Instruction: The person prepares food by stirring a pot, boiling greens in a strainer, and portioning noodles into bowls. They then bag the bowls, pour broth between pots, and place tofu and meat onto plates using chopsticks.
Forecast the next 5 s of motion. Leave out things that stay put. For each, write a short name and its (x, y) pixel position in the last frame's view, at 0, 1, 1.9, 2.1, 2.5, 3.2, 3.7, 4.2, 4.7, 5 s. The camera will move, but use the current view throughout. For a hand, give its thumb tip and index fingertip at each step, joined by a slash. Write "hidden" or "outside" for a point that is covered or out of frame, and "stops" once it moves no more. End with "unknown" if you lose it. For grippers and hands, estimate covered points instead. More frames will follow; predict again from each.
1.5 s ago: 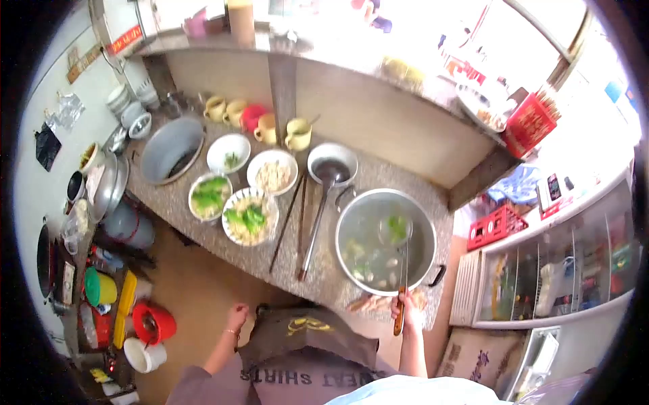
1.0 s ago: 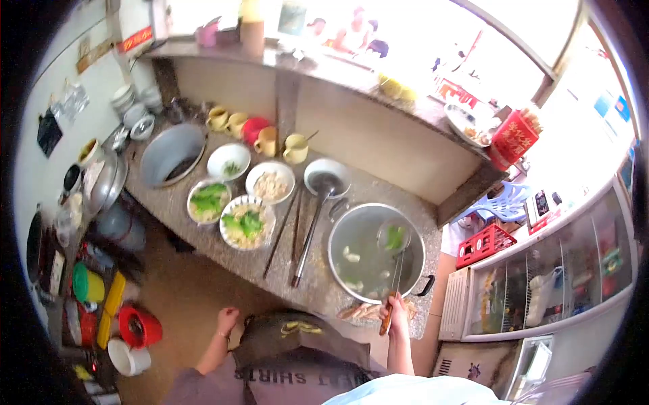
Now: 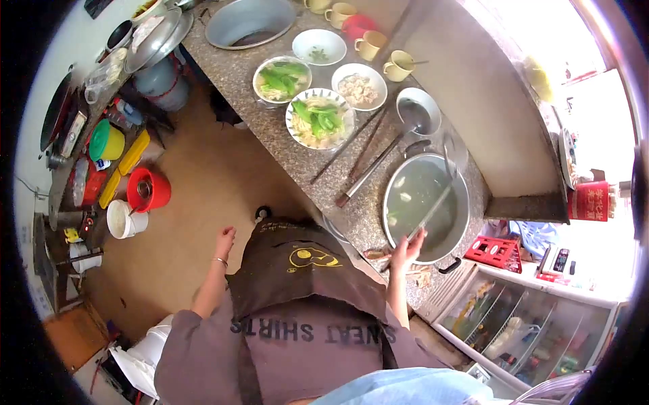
wire strainer with wooden handle: (442, 194) (398, 178) (375, 196) (395, 231) (438, 295) (453, 210) (403, 135) stops
large metal pot lid: (152, 40) (153, 32) (225, 2) (280, 18) (418, 184) (431, 205) (428, 201) stops
white cloth with red trim: (146, 32) (149, 25) outside (286, 4) (441, 197) (440, 209) stops
clear bag of noodles and greens: (282, 80) (282, 80) (282, 80) (282, 80) (282, 80) (282, 80) (282, 80) (283, 79) (278, 70) (272, 59)
left hand: (233, 228)/(233, 228) (147, 24)/(142, 24) outside outside (445, 191)/(459, 188) (406, 220)/(426, 210) (217, 99)/(219, 102) (271, 55)/(270, 60) (278, 42)/(280, 42) (258, 41)/(260, 45)
right hand: (407, 238)/(425, 228) (357, 182)/(377, 188) (323, 195)/(345, 205) (331, 225)/(355, 238) (386, 295)/(400, 298) (404, 239)/(423, 235) (374, 170)/(388, 165) (265, 102)/(265, 102) (290, 66)/(287, 68) (258, 59)/(260, 61)

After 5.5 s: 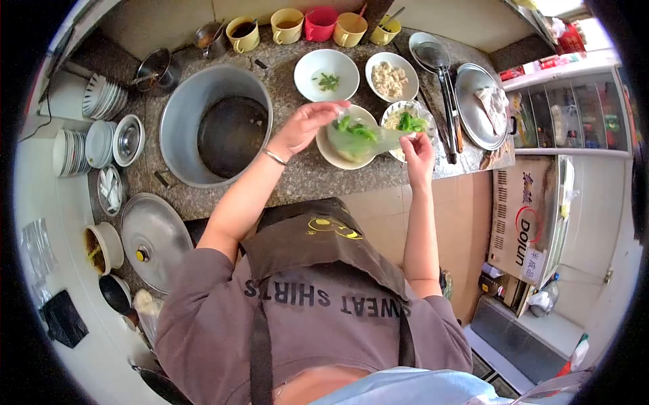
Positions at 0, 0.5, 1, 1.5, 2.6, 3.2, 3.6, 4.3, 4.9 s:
left hand: (336, 117)/(344, 111) (371, 135)/(368, 140) (355, 124)/(352, 121) (339, 108)/(339, 111) (351, 119)/(348, 113) (350, 138)/(357, 123) (354, 126)/(348, 129) (383, 163)/(384, 162) (400, 157)/(398, 157)
right hand: (404, 138)/(407, 139) (378, 136)/(377, 131) (372, 117)/(370, 122) (375, 124)/(373, 118) (368, 122)/(368, 117) (365, 129)/(364, 120) (368, 128)/(364, 130) (435, 136)/(428, 135) (431, 118)/(431, 112)

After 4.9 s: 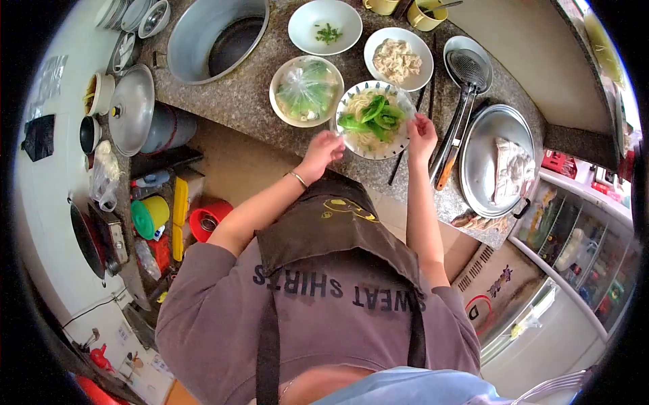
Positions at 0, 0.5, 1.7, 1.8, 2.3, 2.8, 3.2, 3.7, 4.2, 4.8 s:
clear bag of noodles and greens: (306, 90) (306, 90) (306, 90) (306, 90) (306, 90) (306, 90) (306, 90) (271, 97) (153, 122) (100, 73)
clear bag of noodles and greens: (374, 119) (371, 130) (366, 135) (377, 130) (374, 121) (377, 127) (365, 121) (306, 104) (132, 124) (84, 78)
left hand: (339, 137)/(338, 137) (335, 159)/(334, 161) (381, 120)/(377, 117) (377, 120)/(377, 116) (343, 116)/(338, 118) (380, 112)/(385, 94) (281, 86)/(292, 57) (245, 79)/(238, 85) (97, 98)/(97, 86) (39, 138)/(35, 138)
right hand: (411, 121)/(416, 116) (413, 139)/(417, 133) (391, 142)/(388, 134) (409, 119)/(402, 114) (422, 118)/(419, 117) (394, 117)/(398, 103) (393, 112)/(394, 114) (342, 86)/(350, 31) (107, 97)/(108, 59) unknown

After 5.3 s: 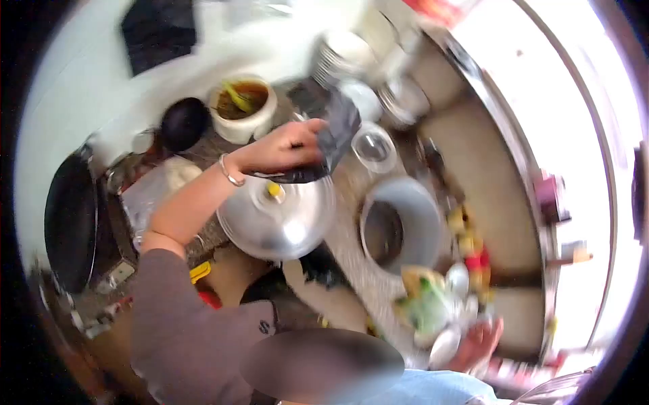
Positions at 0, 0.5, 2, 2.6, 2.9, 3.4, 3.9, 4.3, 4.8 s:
clear bag of noodles and greens: (424, 309) outside outside outside outside (524, 382) (541, 354) (545, 334) hidden
clear bag of noodles and greens: (428, 291) outside hidden outside outside (526, 380) (542, 350) (545, 333) hidden
black plastic bag: (322, 137) outside outside outside (502, 404) (530, 380) (541, 350) (553, 333) (556, 326)
left hand: (321, 168)/(312, 163) (437, 403)/(440, 400) outside (491, 404)/(493, 402) (500, 396)/(499, 395) (523, 379)/(523, 379) (542, 350)/(541, 351) (546, 330)/(544, 331) (548, 320)/(546, 320)
right hand: (496, 330)/(498, 320) outside outside outside outside (531, 380)/(530, 378) (527, 347)/(526, 346) (546, 329)/(548, 323) (551, 321)/(554, 314)

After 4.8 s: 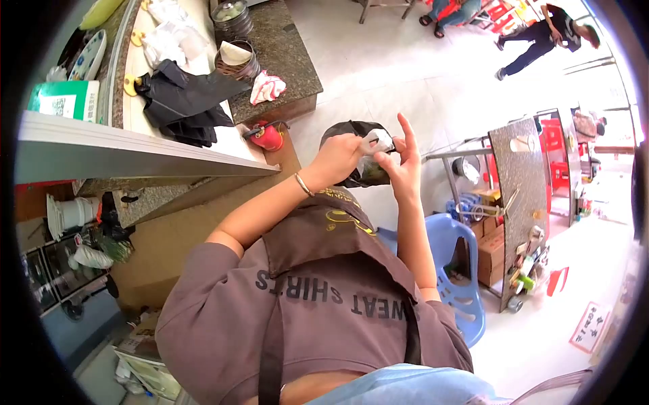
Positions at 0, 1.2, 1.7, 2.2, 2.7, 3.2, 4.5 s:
black plastic bag: (357, 154) (333, 139) (327, 159) (323, 147) (337, 148) (356, 152) (377, 98)
wrapped disposable chopsticks: hidden hidden hidden (120, 138) (311, 123) (327, 141) hidden
right hand: (375, 151)/(400, 118) (393, 118)/(390, 107) (380, 129)/(378, 119) (375, 126)/(372, 118) (382, 136)/(378, 128) (411, 140)/(407, 131) (401, 72)/(407, 53)

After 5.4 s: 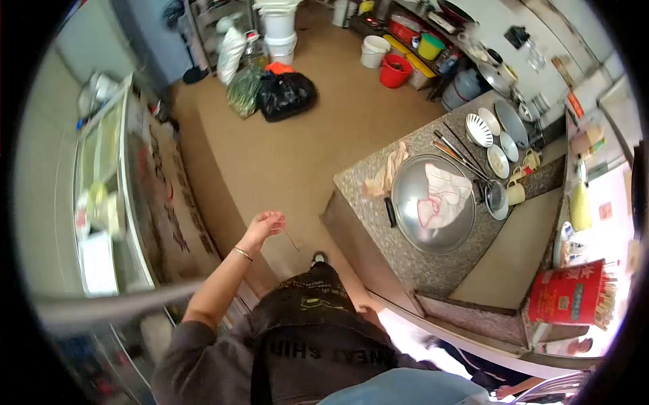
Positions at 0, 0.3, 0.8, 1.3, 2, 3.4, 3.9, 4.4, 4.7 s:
yellow storage box lid: (420, 64) (420, 64) (420, 64) (420, 64) (417, 64) (399, 45) stops
blue and silver foil pouch: hidden hidden hidden hidden hidden hidden (422, 54) (445, 30) (479, 49)
left hand: (278, 214)/(281, 217) (232, 132)/(231, 137) (283, 77)/(279, 81) (356, 49)/(352, 51) (391, 48)/(384, 46) (395, 49)/(389, 48) (394, 49)/(388, 48) (438, 30)/(440, 35) (479, 48)/(477, 51)
right hand: (360, 311)/(359, 307) (292, 163)/(290, 162) (367, 81)/(367, 83) (414, 57)/(412, 59) (420, 70)/(419, 71) (406, 48)/(406, 49) (421, 54)/(421, 54) (454, 28)/(453, 29) (495, 53)/(495, 54)

